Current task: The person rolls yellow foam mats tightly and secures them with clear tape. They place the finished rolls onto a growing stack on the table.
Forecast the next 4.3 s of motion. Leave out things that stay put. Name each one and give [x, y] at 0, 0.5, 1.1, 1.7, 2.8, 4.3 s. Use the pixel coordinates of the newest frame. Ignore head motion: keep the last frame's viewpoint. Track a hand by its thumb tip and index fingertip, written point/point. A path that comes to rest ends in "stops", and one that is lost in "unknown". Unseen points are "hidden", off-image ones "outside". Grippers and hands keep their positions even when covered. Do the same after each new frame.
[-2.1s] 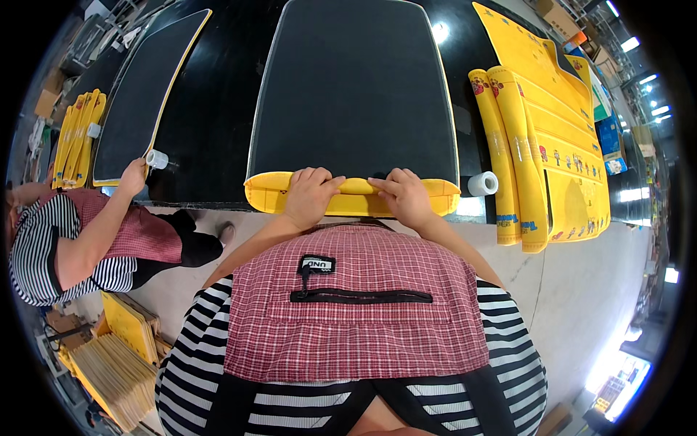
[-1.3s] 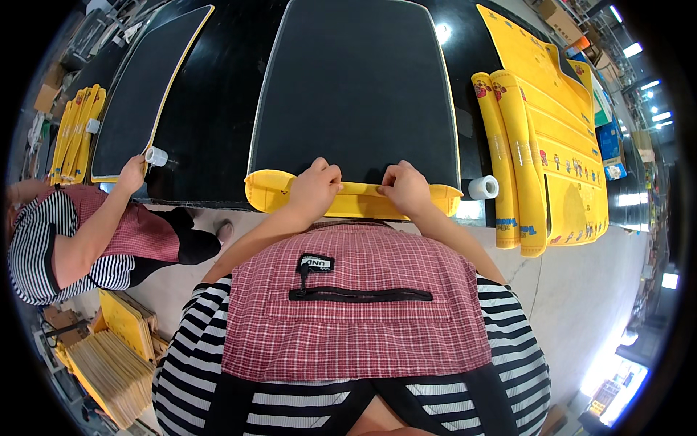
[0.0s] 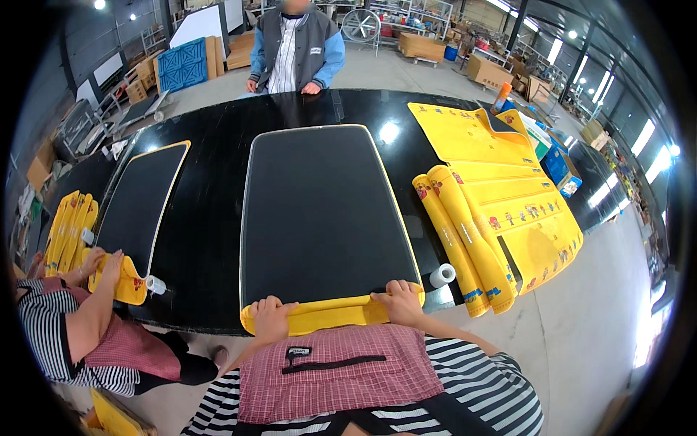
yellow foam mat with black backing: [323, 218] [323, 216] [322, 222] [323, 226] [313, 225] [313, 187]
left hand: [288, 311]/[293, 306] [286, 304]/[281, 306] [279, 307]/[270, 309] [274, 307]/[265, 306] [304, 311]/[290, 284] [305, 210]/[296, 208]
right hand: [386, 303]/[375, 294] [384, 291]/[381, 289] [396, 294]/[389, 291] [402, 288]/[399, 287] [379, 302]/[381, 275] [351, 221]/[353, 204]

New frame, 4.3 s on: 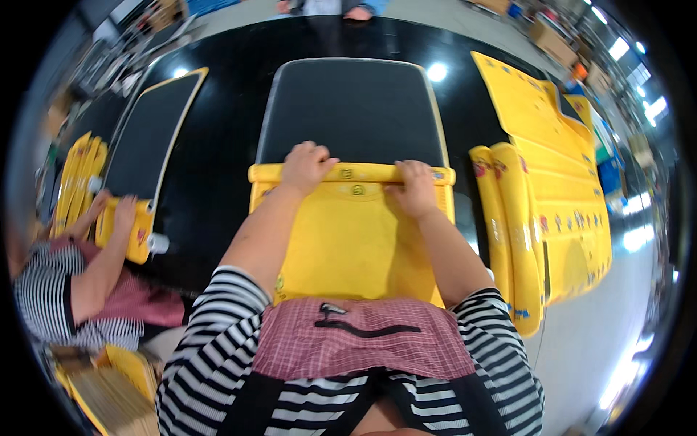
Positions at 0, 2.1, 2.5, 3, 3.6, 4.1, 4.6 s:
yellow foam mat with black backing: [351, 136] [341, 175] [355, 247] [346, 259] [339, 244] [350, 206] [357, 197]
left hand: [336, 164]/[325, 158] [331, 212]/[326, 187] [296, 278]/[289, 259] [257, 282]/[238, 267] [309, 271]/[294, 244] [359, 208]/[356, 187] [343, 221]/[341, 191]
right hand: [391, 186]/[397, 166] [371, 208]/[379, 188] [409, 286]/[421, 264] [433, 293]/[452, 274] [434, 260]/[448, 242] [379, 229]/[386, 195] [376, 220]/[378, 192]

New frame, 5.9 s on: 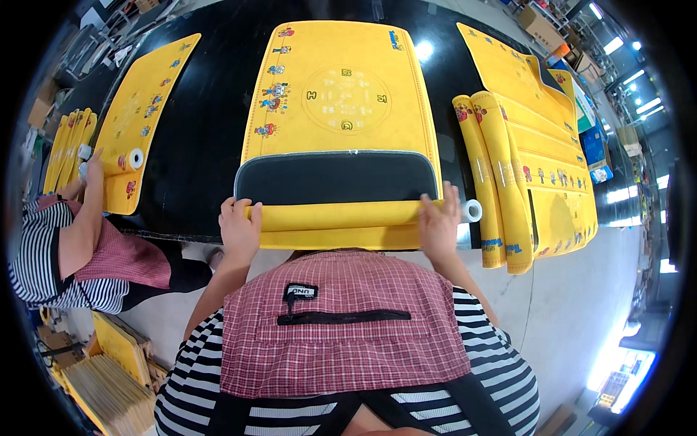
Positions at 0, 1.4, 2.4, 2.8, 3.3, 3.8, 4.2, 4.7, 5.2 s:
yellow foam mat with black backing: [343, 205] [353, 208] [349, 211] [357, 210] [356, 216] [349, 210] stops
roll of clear tape: [470, 211] [470, 211] [470, 211] [470, 211] [472, 206] [473, 201] [388, 196] [380, 194] [379, 192]
left hand: [256, 206]/[247, 200] [336, 230]/[332, 198] [331, 230]/[326, 199] [335, 229]/[356, 197] [351, 231]/[366, 201] [355, 227]/[369, 196] [351, 221]/[363, 198] [353, 224]/[356, 197] [355, 225]/[355, 199]
right hand: [410, 217]/[418, 197] [377, 231]/[388, 206] [374, 230]/[385, 208] [371, 228]/[380, 205] [476, 204]/[469, 193] [478, 191]/[480, 184] [383, 186]/[379, 184] [375, 183]/[372, 187] [373, 181]/[371, 183]

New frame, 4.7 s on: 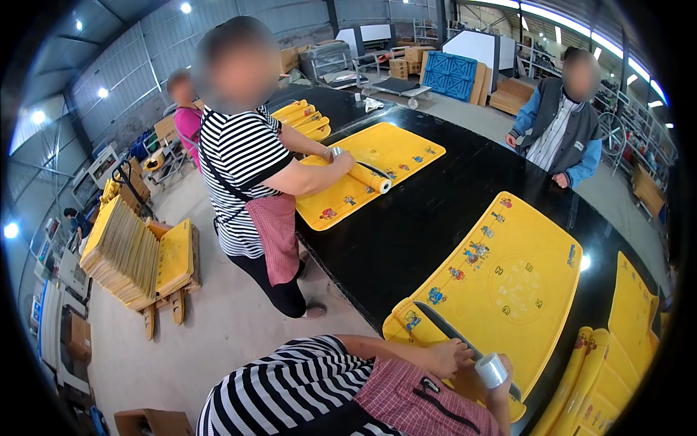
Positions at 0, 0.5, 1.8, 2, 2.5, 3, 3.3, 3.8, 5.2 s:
yellow foam mat with black backing: [461, 364] [463, 365] [464, 361] [462, 364] [457, 359] [457, 353] [456, 353] [452, 353] [449, 369]
roll of clear tape: [491, 371] [492, 369] [490, 357] [493, 370] [460, 385] [455, 380] [452, 380] [455, 378] [447, 385]
left hand: [454, 379]/[472, 362] [455, 380]/[470, 363] [472, 371]/[497, 344] [484, 376]/[483, 372] [480, 354]/[478, 350] [483, 334]/[481, 327] [486, 337]/[486, 331] [297, 251]/[282, 243] [463, 361]/[470, 367]
right hand: [494, 361]/[489, 362] [494, 359]/[491, 359] [489, 350]/[489, 348] [501, 352]/[489, 352] [475, 367]/[497, 350] [457, 376]/[471, 361] [456, 374]/[470, 360] [457, 375]/[472, 360] [444, 382]/[471, 362]

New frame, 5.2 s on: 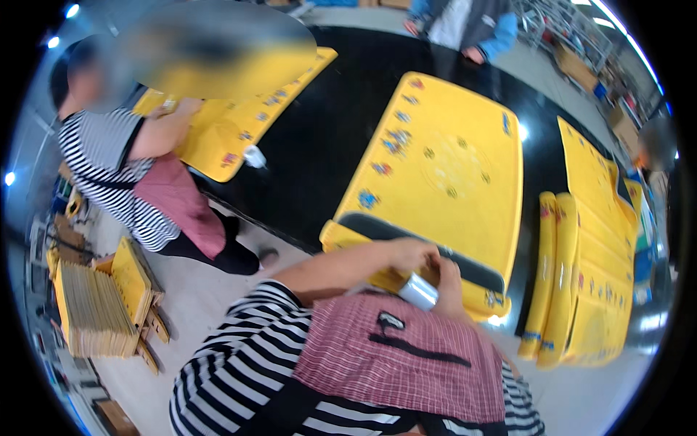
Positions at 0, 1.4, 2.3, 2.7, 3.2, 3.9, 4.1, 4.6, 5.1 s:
yellow foam mat with black backing: [414, 272] [420, 261] [425, 235] [428, 229] [427, 228] [428, 224] [427, 225] [427, 225] [426, 247]
roll of clear tape: [418, 292] [437, 250] [436, 247] [443, 229] [443, 230] [441, 231] [442, 231] [441, 229] [443, 242]
left hand: [425, 260]/[435, 263] [411, 261]/[418, 244] [416, 246]/[426, 224] [419, 247]/[425, 216] [418, 246]/[424, 218] [415, 241]/[424, 213] [415, 241]/[424, 213] [416, 242]/[426, 219] [413, 259]/[421, 238]
right hand: [415, 288]/[434, 259] [430, 250]/[438, 240] [433, 243]/[437, 232] [441, 230]/[440, 224] [440, 231]/[440, 224] [440, 233]/[440, 223] [440, 233]/[440, 223] [439, 234]/[440, 223] [439, 248]/[440, 241]

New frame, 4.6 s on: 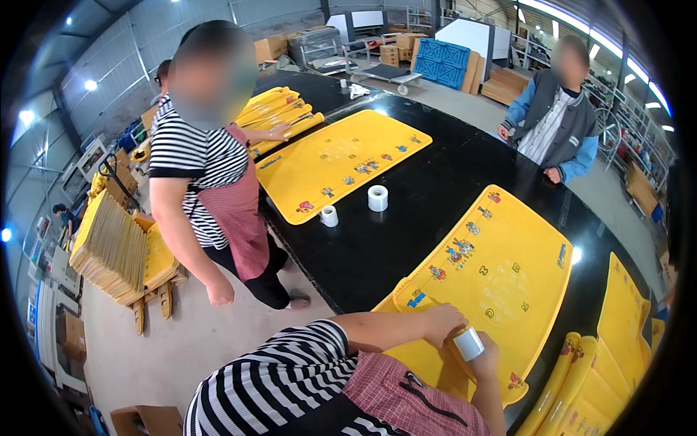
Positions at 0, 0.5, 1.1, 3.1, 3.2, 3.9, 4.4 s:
yellow foam mat with black backing: [457, 336] [449, 354] [436, 369] [445, 362] [444, 363] [472, 328] [485, 308]
roll of clear tape: [468, 343] [464, 355] [442, 391] [444, 388] [443, 388] [497, 314] [485, 325]
left hand: [441, 347]/[460, 329] [432, 361]/[447, 345] [421, 372]/[440, 356] [435, 362]/[443, 351] [436, 362]/[443, 350] [451, 335]/[470, 319] [470, 313]/[480, 293]
right hand: [465, 347]/[470, 338] [459, 360]/[462, 353] [440, 376]/[449, 368] [446, 381]/[455, 367] [445, 382]/[454, 368] [496, 314]/[497, 305] [483, 320]/[491, 305]

